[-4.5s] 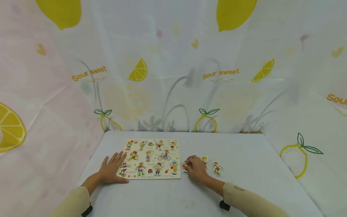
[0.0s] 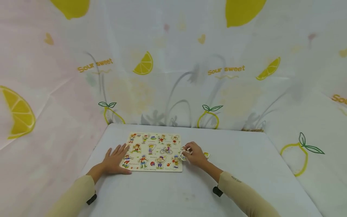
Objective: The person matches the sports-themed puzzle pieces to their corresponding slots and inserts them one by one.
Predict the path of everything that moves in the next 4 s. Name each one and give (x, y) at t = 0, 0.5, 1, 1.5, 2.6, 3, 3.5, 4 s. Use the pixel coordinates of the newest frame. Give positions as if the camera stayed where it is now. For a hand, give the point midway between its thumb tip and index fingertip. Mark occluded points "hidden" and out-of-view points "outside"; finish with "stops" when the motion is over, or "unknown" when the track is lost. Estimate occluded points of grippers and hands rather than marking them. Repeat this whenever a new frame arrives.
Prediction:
skateboarder puzzle piece: (184, 154) (136, 158) (125, 161) stops
right hand: (181, 152) (131, 156) (123, 160) (123, 161) (171, 151) (192, 152) (204, 161) (202, 159)

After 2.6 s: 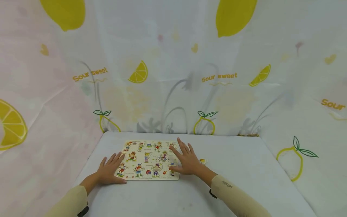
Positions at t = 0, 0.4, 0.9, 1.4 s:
right hand: (167, 158) (188, 158) (201, 167) (199, 165)

